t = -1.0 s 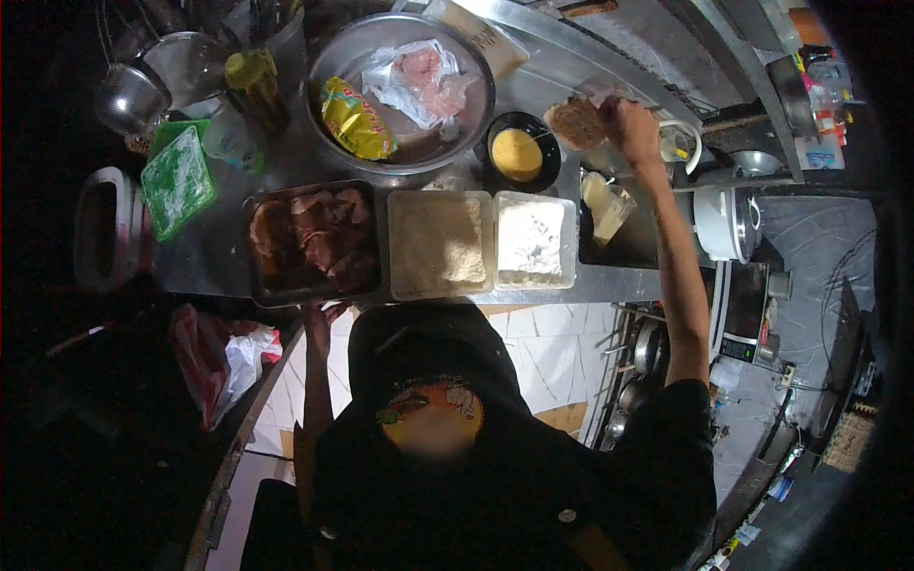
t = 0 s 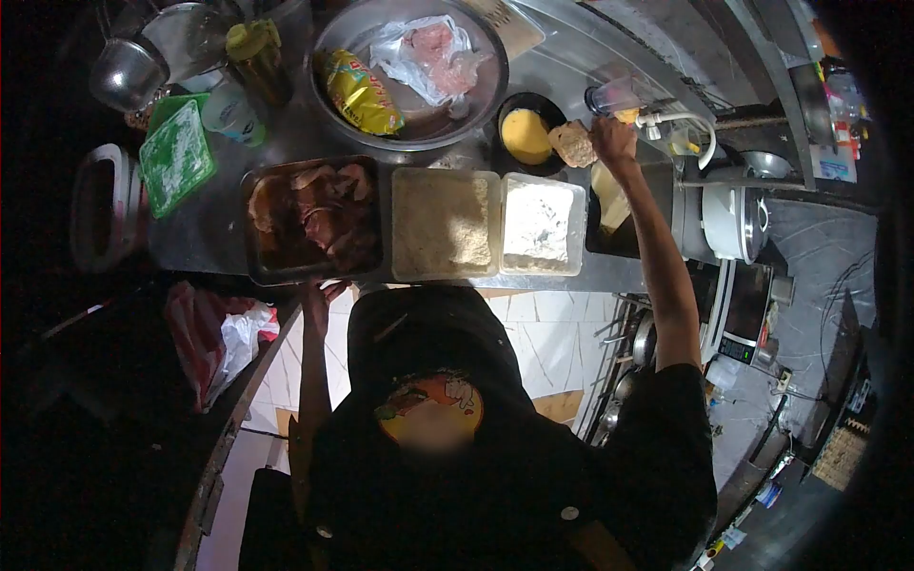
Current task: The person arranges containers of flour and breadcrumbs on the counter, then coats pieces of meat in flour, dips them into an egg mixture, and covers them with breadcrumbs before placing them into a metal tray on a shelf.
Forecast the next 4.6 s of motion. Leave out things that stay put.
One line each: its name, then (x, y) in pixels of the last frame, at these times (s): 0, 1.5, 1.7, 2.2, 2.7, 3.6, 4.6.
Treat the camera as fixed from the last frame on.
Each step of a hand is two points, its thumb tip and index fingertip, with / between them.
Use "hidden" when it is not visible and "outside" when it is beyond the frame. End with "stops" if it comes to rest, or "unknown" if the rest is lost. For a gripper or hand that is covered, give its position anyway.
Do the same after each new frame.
breaded meat cutlet: (573, 144) (469, 205) (445, 212) (445, 212) (445, 212) hidden hidden
right hand: (596, 129)/(602, 129) (506, 197)/(503, 186) (450, 264)/(463, 238) (459, 235)/(468, 215) (418, 248)/(410, 229) (427, 216)/(428, 194) (446, 208)/(455, 204)

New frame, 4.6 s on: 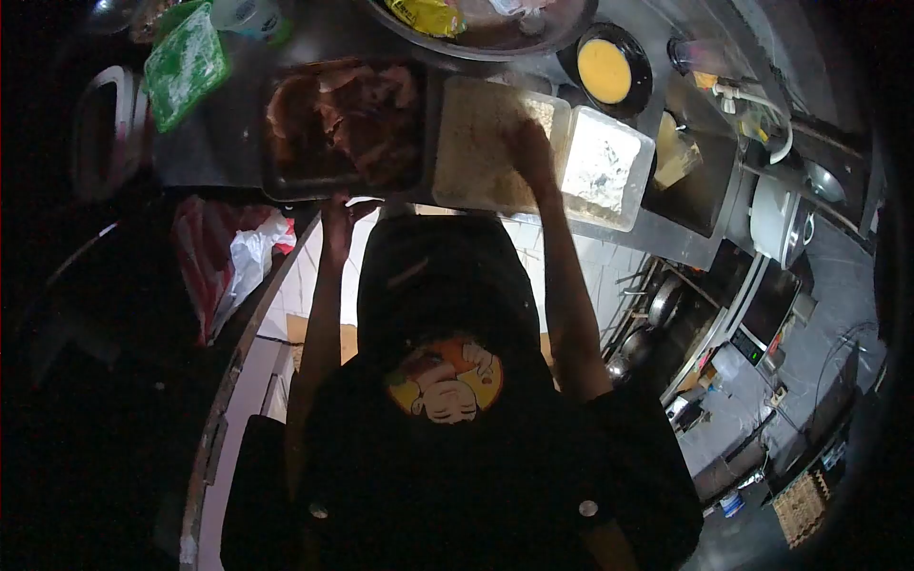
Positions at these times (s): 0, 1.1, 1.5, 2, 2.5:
right hand: (503, 131)/(514, 128) (473, 150)/(486, 142) (528, 132)/(545, 112) (530, 125)/(539, 125) (565, 152)/(572, 140)

